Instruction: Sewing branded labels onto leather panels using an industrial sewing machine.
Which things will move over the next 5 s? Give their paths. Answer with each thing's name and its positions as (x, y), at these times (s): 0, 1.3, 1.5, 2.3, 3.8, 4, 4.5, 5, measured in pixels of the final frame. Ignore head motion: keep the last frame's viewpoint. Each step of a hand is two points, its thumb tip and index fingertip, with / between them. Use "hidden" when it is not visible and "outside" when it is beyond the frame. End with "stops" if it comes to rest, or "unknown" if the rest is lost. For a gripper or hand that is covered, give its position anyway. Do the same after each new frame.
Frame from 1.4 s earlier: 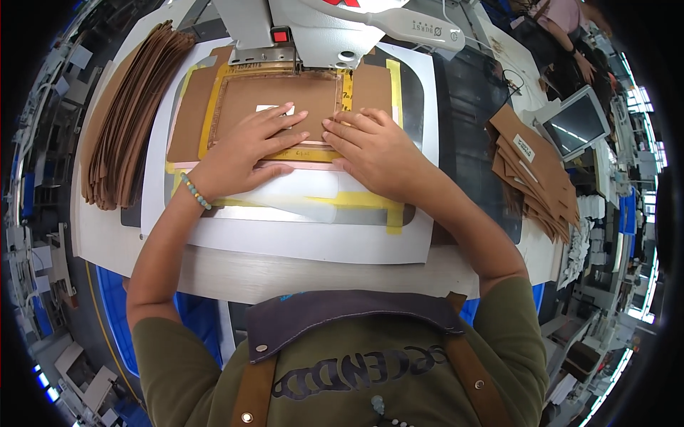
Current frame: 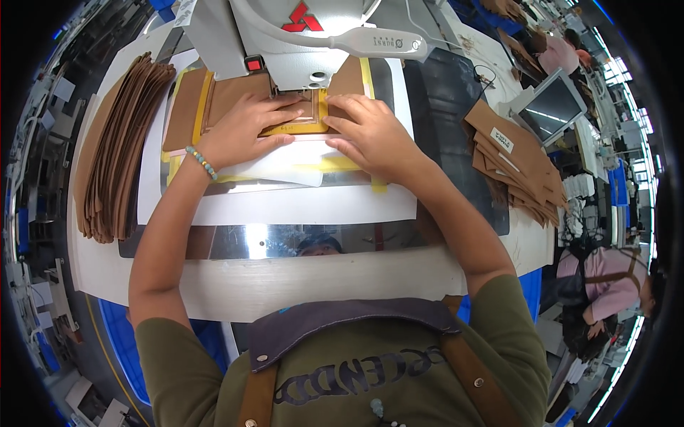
brown panel with labeled pocket: (267, 96) (364, 91) (364, 91) (330, 103) hidden hidden hidden hidden
left hand: (289, 142)/(302, 114) (168, 115)/(170, 97) (183, 109)/(186, 93) (217, 98)/(219, 84) (241, 167)/(250, 145) (314, 149)/(318, 127) (301, 149)/(316, 135) (293, 144)/(284, 119)
right hand: (331, 145)/(328, 121) (367, 212)/(345, 204) (404, 159)/(392, 148) (359, 161)/(354, 141) (349, 146)/(349, 143) (356, 144)/(350, 141) (338, 145)/(333, 130) (362, 89)/(358, 89)

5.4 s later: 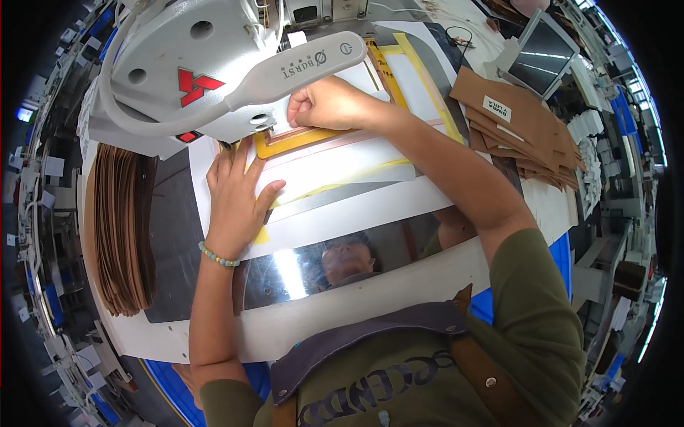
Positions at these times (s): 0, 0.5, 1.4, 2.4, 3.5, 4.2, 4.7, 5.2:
large brown leather panel: hidden hidden hidden hidden hidden (129, 205) (175, 209) (195, 202)
left hand: (284, 183)/(263, 150) (271, 177)/(257, 143) (276, 175)/(261, 146) (99, 195)/(98, 196) (86, 203)/(92, 200) (179, 207)/(177, 202) (222, 227)/(217, 225) (155, 177)/(154, 161)
right hand: (299, 124)/(294, 124) (374, 97)/(371, 95) (372, 92)/(378, 97) (385, 88)/(373, 94) (357, 101)/(347, 107) (367, 107)/(358, 109) (242, 217)/(229, 202) (243, 214)/(240, 211)

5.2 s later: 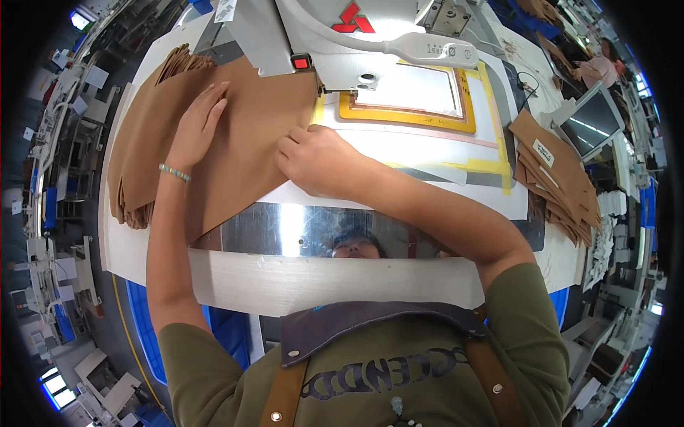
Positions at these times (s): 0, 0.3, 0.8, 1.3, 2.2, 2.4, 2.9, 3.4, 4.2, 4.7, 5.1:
large brown leather panel: (251, 139) (252, 139) (257, 137) (253, 134) (257, 130) (263, 132) (149, 163) (111, 81) (229, 104) (325, 107) (402, 90)
left hand: (218, 103)/(222, 89) (223, 89)/(220, 76) (218, 97)/(215, 79) (205, 224)/(206, 206) (193, 221)/(195, 208) (187, 208)/(189, 196) (28, 205)/(26, 192) unknown
right hand: (297, 165)/(296, 161) (310, 170)/(306, 166) (302, 149)/(289, 142) (339, 158)/(334, 156) (371, 145)/(368, 141) (383, 151)/(381, 148) (254, 89)/(240, 81) (208, 46)/(193, 26) (326, 139)/(328, 137) (440, 142)/(442, 143) (493, 140)/(493, 136)

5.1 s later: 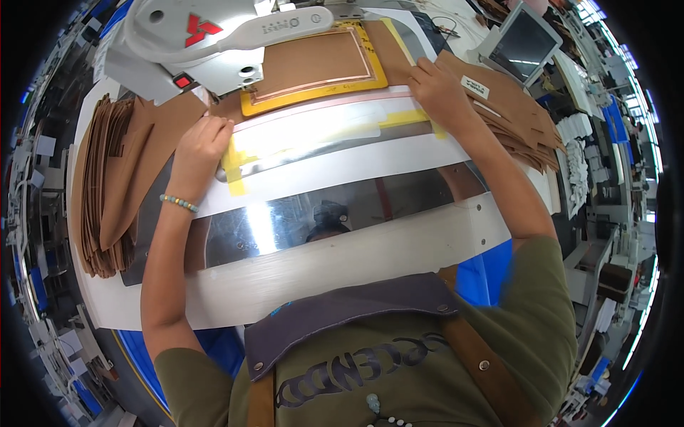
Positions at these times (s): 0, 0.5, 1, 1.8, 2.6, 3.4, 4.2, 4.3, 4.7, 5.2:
small brown pocket piece with white label: (480, 89) (480, 89) (480, 89) (480, 89) (459, 56) (297, 72) (301, 68) (302, 66) (306, 64) (306, 59)
left hand: (223, 139)/(229, 124) (223, 153)/(223, 121) (230, 153)/(225, 119) (218, 156)/(221, 128) (192, 148)/(191, 118) (241, 102)/(253, 84) (239, 79)/(248, 65) (236, 79)/(248, 65) (238, 79)/(248, 58) (238, 77)/(247, 59)
right hand: (418, 90)/(416, 87) (408, 110)/(408, 89) (410, 111)/(404, 88) (402, 115)/(398, 91) (471, 53)/(471, 54) (298, 66)/(292, 64) (280, 94)/(261, 99) (281, 93)/(262, 99) (278, 95)/(265, 99) (278, 98)/(261, 101)

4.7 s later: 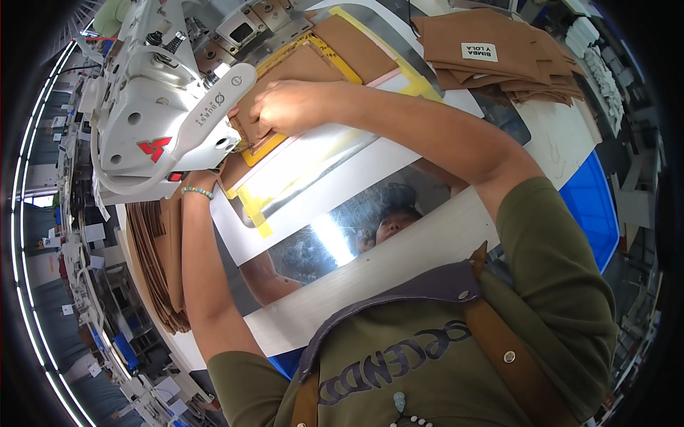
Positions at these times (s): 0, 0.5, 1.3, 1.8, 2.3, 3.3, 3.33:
large brown leather panel: (299, 85) (299, 85) (299, 85) (299, 85) (318, 135) stops
small brown pocket piece with white label: (283, 91) (281, 87) (297, 127) (306, 141) stops
left hand: (234, 128)/(232, 106) (232, 127)/(231, 108) (214, 157)/(211, 146) (236, 196)/(243, 182) (291, 180)/(293, 148) (301, 175)/(289, 146) (301, 174)/(289, 146)
right hand: (274, 129)/(265, 137) (275, 132)/(263, 140) (271, 135)/(259, 137) (283, 147)/(274, 149) (364, 101)/(338, 93) (363, 99)/(347, 93) (363, 99)/(347, 92)

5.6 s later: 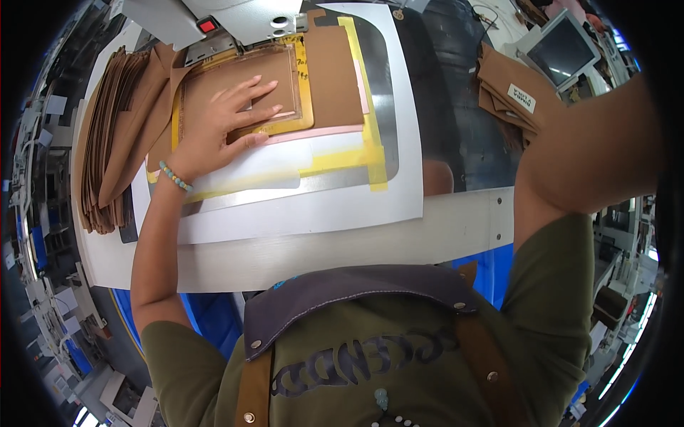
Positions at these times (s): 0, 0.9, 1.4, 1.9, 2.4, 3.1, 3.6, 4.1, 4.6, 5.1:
large brown leather panel: (256, 91) (215, 103) (211, 86) (222, 73) (221, 71) (221, 71) (343, 51) (266, 53) (106, 235) (172, 327)
small brown pocket piece with white label: (240, 91) (192, 106) (191, 89) (209, 74) (214, 69) (214, 69) (214, 69) (127, 183) (103, 242) (170, 334)
large brown leather panel: (144, 117) (144, 117) (144, 117) (144, 117) (182, 86) (183, 94) (168, 114) stops
left hand: (263, 137)/(278, 110) (277, 130)/(289, 108) (280, 100)/(290, 77) (249, 84)/(251, 71) (168, 104)/(166, 86) (157, 105)/(158, 89) (244, 71)/(244, 64) (188, 49)/(183, 47) (79, 317)/(69, 307) (163, 366)/(154, 370)

